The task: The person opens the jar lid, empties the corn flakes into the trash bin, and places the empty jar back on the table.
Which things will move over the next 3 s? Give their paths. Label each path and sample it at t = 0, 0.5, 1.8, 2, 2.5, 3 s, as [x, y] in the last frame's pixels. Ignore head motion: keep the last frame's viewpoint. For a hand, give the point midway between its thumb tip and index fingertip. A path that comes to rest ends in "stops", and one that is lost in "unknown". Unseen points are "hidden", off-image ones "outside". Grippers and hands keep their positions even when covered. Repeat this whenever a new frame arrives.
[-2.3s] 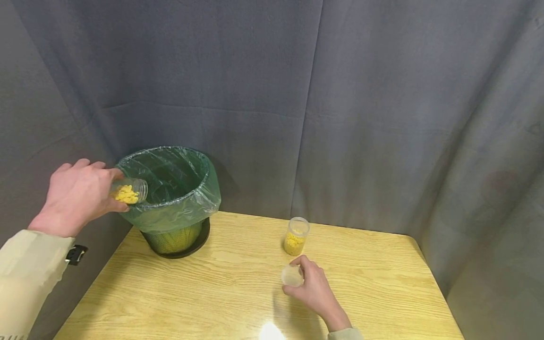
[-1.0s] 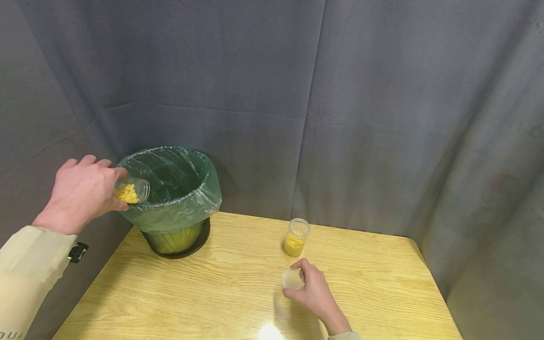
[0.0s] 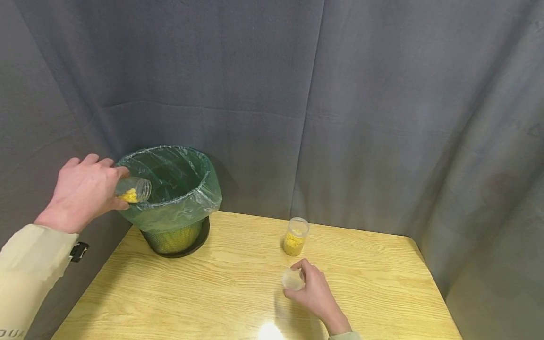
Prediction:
left hand: [136, 192] [136, 192] [138, 190] [138, 190] [141, 184] [141, 175]

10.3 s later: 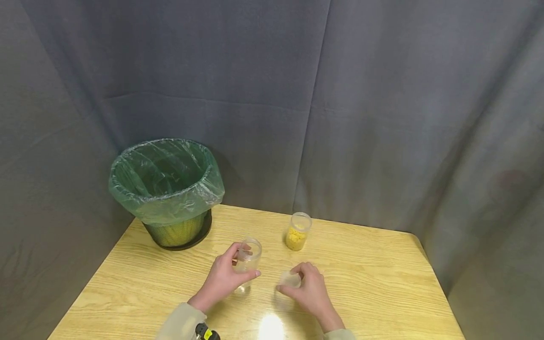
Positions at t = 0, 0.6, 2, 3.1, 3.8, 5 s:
clear plastic jar: [247, 258] [258, 260] [261, 262] stops
round translucent lid: [291, 280] [286, 279] [282, 275] [281, 277] stops
left hand: [258, 255] [266, 257] [270, 257] [270, 258] [259, 261] [240, 257]
right hand: [285, 274] [280, 272] [278, 268] [277, 270] [293, 252] [299, 224]

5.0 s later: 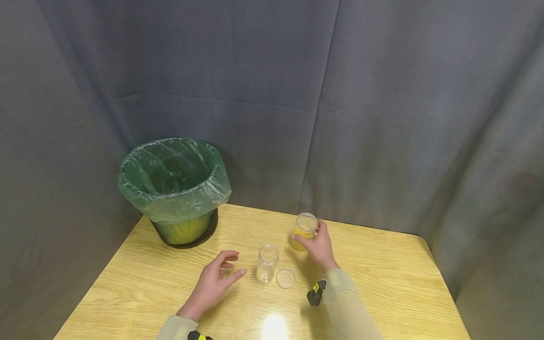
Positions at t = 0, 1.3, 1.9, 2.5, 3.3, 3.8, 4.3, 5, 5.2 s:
lidded clear jar of corn flakes: [303, 231] [302, 219] [299, 212] [292, 217] [273, 227] [275, 232] [281, 238] [277, 244] [277, 245]
left hand: [246, 256] [250, 241] [256, 233] [265, 233] [269, 232] [271, 237] [278, 243] [285, 246] [285, 248]
right hand: [304, 225] [298, 220] [295, 214] [285, 218] [274, 223] [281, 216] [274, 221] [267, 228] [267, 228]

